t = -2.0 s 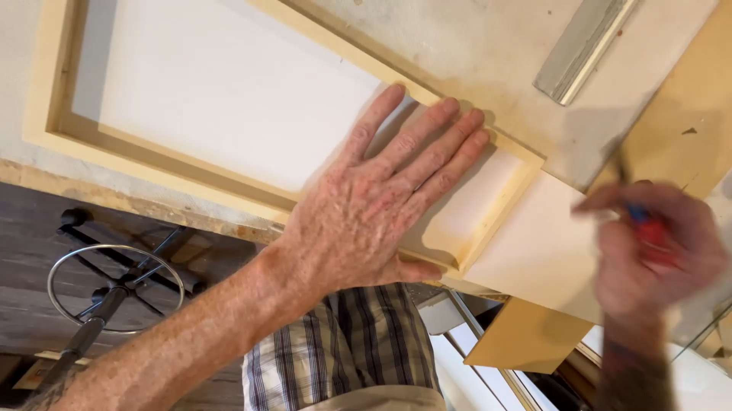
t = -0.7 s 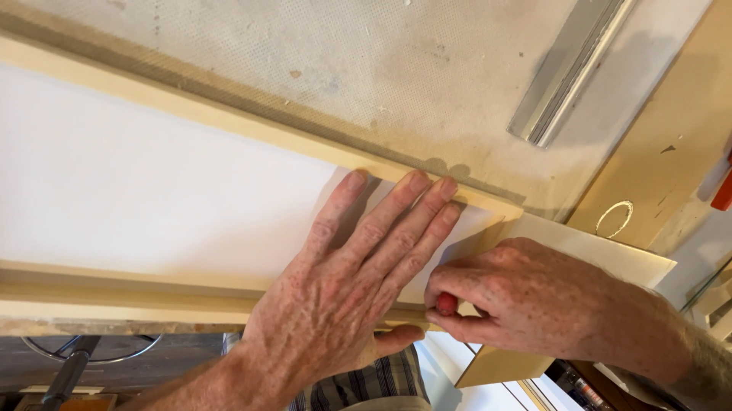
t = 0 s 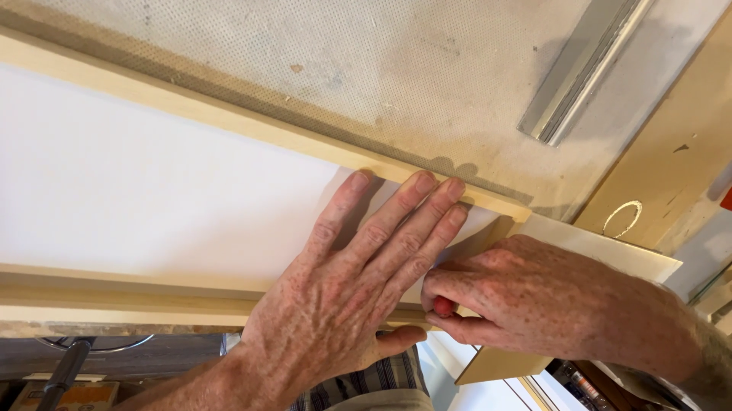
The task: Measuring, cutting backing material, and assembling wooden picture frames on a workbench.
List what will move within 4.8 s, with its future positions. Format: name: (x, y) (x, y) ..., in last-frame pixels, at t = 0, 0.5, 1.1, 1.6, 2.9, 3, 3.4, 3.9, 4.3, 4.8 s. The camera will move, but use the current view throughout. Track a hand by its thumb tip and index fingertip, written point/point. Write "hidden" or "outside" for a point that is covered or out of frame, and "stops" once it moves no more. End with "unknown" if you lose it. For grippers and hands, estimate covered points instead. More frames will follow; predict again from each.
long rectangular wooden frame: (229, 203) (229, 203) (229, 203) (229, 203) (229, 203) (229, 203) (229, 203) (229, 203) (229, 203) (321, 217)
short pencil with red cap: (443, 306) (440, 308) (548, 270) (516, 230) (497, 234) (490, 246) (483, 264) (598, 300) (577, 317) (519, 339)
left hand: (424, 336)/(466, 206) (432, 341)/(466, 208) (429, 355)/(456, 226) (425, 349)/(462, 225) (430, 354)/(450, 238) (432, 351)/(453, 234) (432, 354)/(455, 238) (432, 356)/(468, 241) (444, 397)/(476, 264) outside
right hand: (439, 315)/(460, 314) (443, 323)/(440, 306) (527, 297)/(507, 271) (495, 245)/(491, 236) (505, 247)/(529, 235) (492, 260)/(518, 247) (484, 272)/(510, 268) (555, 309)/(545, 287) (546, 303)/(538, 277) (476, 335)/(500, 304)

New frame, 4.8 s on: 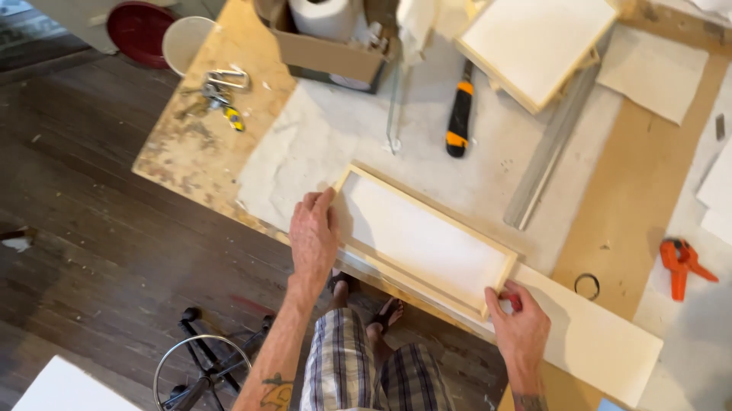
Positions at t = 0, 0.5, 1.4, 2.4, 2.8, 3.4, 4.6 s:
long rectangular wooden frame: (421, 240) (232, 183) (241, 198) (249, 167) (237, 111) (186, 100) (151, 127)
short pencil with red cap: (511, 299) (352, 175) hidden (484, 205) stops
white paper towel: (416, 25) (416, 25) (416, 25) (470, 29) (542, 79) (414, 136) (379, 176)
clear glass pane: (397, 97) (397, 97) (397, 97) (459, 92) (517, 60) (450, 98) (393, 171)
left hand: (330, 208)/(330, 191) (127, 221)/(119, 208) (145, 222)/(154, 214) (119, 207)/(134, 157) (126, 162)/(134, 89) (92, 163)/(127, 83) (130, 213)/(63, 102)
right hand: (489, 292)/(503, 287) (329, 168)/(335, 149) (465, 176)/(487, 160) outside/(492, 10) (569, 58)/(559, 75) (423, 125)/(420, 149) (378, 175)/(374, 198)

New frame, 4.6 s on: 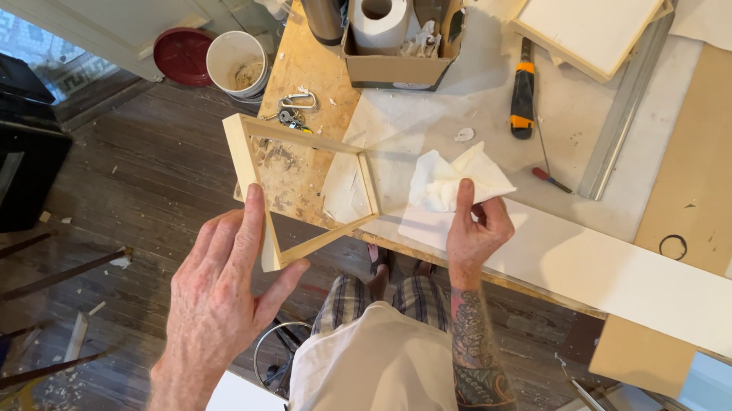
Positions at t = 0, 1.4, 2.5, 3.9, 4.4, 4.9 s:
long rectangular wooden frame: (307, 192) (265, 210) (343, 174) stops
long white backing board: (589, 265) (589, 265) (589, 265) (624, 274) (675, 262) (669, 256)
white paper towel: (457, 179) (386, 213) (528, 139) (608, 119) stops
clear glass pane: (469, 171) (266, 210) (343, 174) stops
metal straightedge ruler: (627, 103) (627, 103) (627, 103) (633, 122) (681, 252) (685, 227)
left hand: (305, 260)/(255, 190) (171, 249)/(156, 229) (261, 240)/(257, 234) (547, 296)/(597, 233) (619, 288)/(656, 229) (640, 295)/(675, 245)
right hand: (467, 185)/(463, 204) (376, 182)/(382, 182) (550, 90)/(559, 126) (629, 166)/(625, 166) (666, 325)/(666, 317) (676, 283)/(683, 277)

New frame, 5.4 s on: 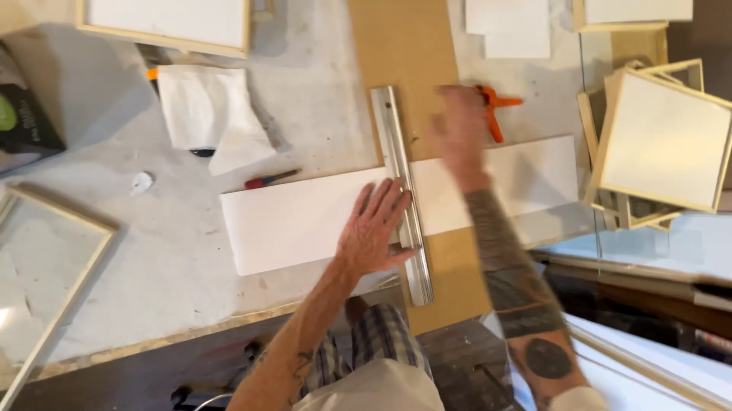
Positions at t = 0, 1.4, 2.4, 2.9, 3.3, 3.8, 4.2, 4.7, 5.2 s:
metal straightedge ruler: (401, 196) (401, 159) (417, 201) (414, 198) stops
black and orange utility knife: (154, 76) (142, 146) (450, 302) (454, 300) (454, 298) (455, 299) (455, 298) (452, 270) (450, 268)
left hand: (416, 255)/(410, 195) (409, 210)/(412, 195) (431, 237)/(426, 185) (430, 237)/(423, 184) stops
right hand: (431, 117)/(437, 90) (120, 127)/(151, 136) (434, 307)/(442, 284) (438, 304)/(441, 284) (438, 302)/(442, 284) (437, 302)/(440, 282) (437, 301)/(439, 284) (451, 275)/(445, 252) (450, 273)/(442, 252)

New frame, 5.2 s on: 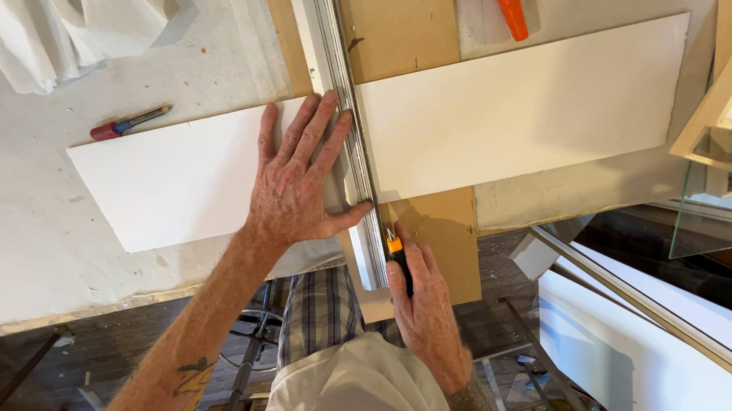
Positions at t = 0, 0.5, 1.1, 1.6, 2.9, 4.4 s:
black and orange utility knife: (397, 257) (397, 257) (377, 171) (380, 169) (399, 258) (399, 258)
right hand: (394, 265)/(397, 226) (391, 265)/(395, 227) (368, 175)/(374, 136) (370, 172)/(373, 137) (392, 267)/(396, 229) (392, 269)/(398, 229)

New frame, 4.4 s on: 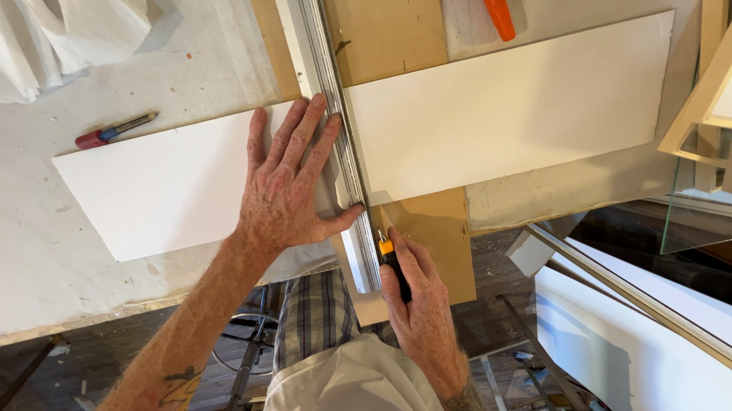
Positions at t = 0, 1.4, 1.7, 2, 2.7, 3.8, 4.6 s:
black and orange utility knife: (391, 260) (393, 259) (402, 210) (372, 171) (386, 211) (369, 184) (356, 162)
left hand: (369, 206)/(338, 119) (369, 206)/(337, 119) (365, 215)/(337, 120) (366, 211)/(338, 120) (376, 215)/(341, 121) (358, 222)/(340, 119) (356, 217)/(340, 119)
right hand: (385, 271)/(390, 231) (387, 269)/(393, 230) (386, 230)/(410, 175) (361, 191)/(385, 132) (374, 232)/(399, 177) (365, 212)/(376, 152) (364, 201)/(359, 138)

